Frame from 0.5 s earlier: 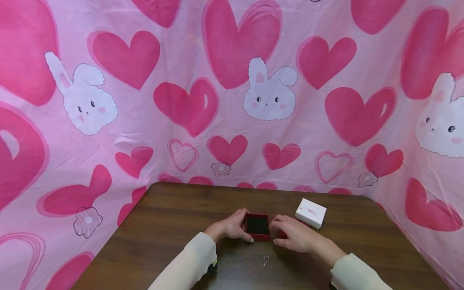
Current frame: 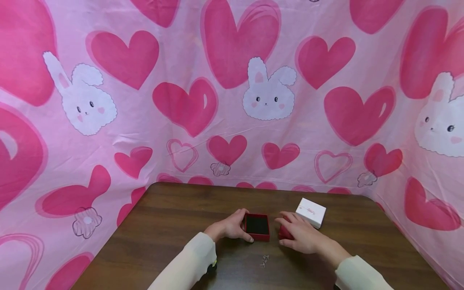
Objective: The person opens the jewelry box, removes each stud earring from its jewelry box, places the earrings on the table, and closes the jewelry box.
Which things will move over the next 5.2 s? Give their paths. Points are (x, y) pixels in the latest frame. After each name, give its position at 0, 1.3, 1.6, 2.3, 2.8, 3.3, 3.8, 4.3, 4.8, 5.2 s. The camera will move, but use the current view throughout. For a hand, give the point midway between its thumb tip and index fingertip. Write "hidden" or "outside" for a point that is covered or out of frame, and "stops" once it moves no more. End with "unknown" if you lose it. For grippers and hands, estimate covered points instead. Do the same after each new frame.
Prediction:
red jewelry box lid: (292, 230) (292, 230) (291, 230) (290, 228) (287, 225) (283, 222) (281, 223) (279, 224) (276, 223) (275, 223)

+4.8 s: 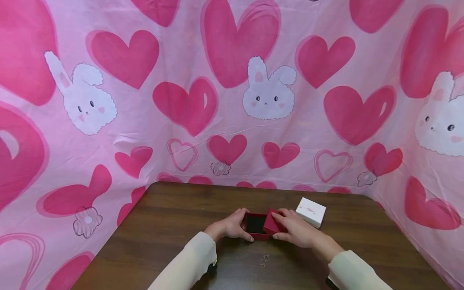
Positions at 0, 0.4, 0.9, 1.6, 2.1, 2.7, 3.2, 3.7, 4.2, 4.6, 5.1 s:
red jewelry box lid: (276, 222) (275, 223) (276, 222) (272, 222) (268, 223) (266, 223) (265, 222) (263, 222) (261, 221) stops
right hand: (273, 227) (273, 228) (273, 227) (269, 227) (266, 228) (263, 227) (261, 226) (260, 226) (258, 225) stops

